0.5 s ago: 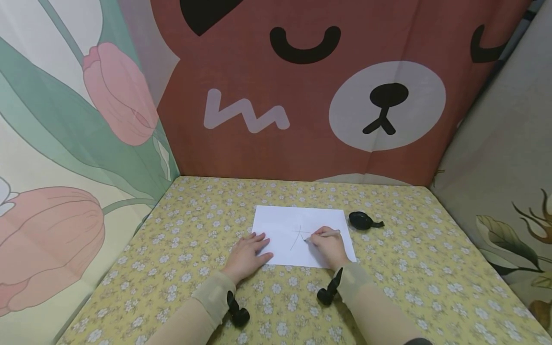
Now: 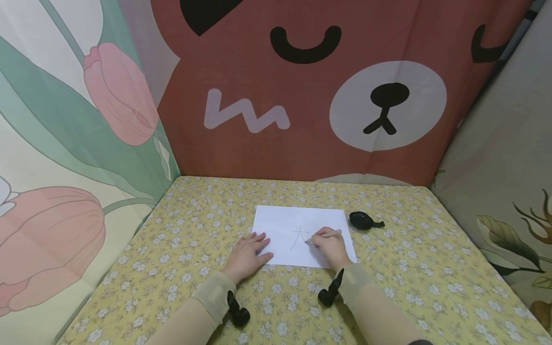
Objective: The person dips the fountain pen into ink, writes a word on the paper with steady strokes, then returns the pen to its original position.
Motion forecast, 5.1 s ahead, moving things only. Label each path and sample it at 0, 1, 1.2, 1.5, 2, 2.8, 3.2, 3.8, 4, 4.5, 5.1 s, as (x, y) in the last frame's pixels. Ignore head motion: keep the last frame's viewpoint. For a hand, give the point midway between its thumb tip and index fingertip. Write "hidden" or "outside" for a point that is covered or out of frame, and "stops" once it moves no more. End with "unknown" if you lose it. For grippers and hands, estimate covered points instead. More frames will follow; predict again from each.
slim beige pen: (323, 237) (325, 238) (326, 238) (326, 239) (327, 239) (329, 240) (330, 239) (331, 236) (331, 234) (335, 231) (346, 228)
right hand: (314, 241) (318, 244) (319, 244) (319, 244) (321, 245) (323, 245) (324, 245) (320, 236) (321, 232) (330, 227) (344, 224)

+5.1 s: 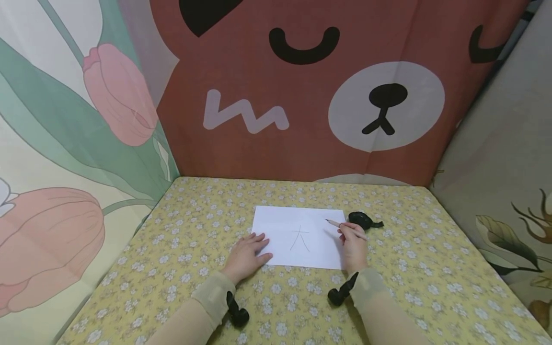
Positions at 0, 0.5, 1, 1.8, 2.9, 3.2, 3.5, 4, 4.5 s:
slim beige pen: (345, 228) (359, 228) (374, 228) (382, 226) (383, 231) stops
right hand: (344, 224) (359, 223) (379, 226) (385, 227) (389, 236) (388, 238) stops

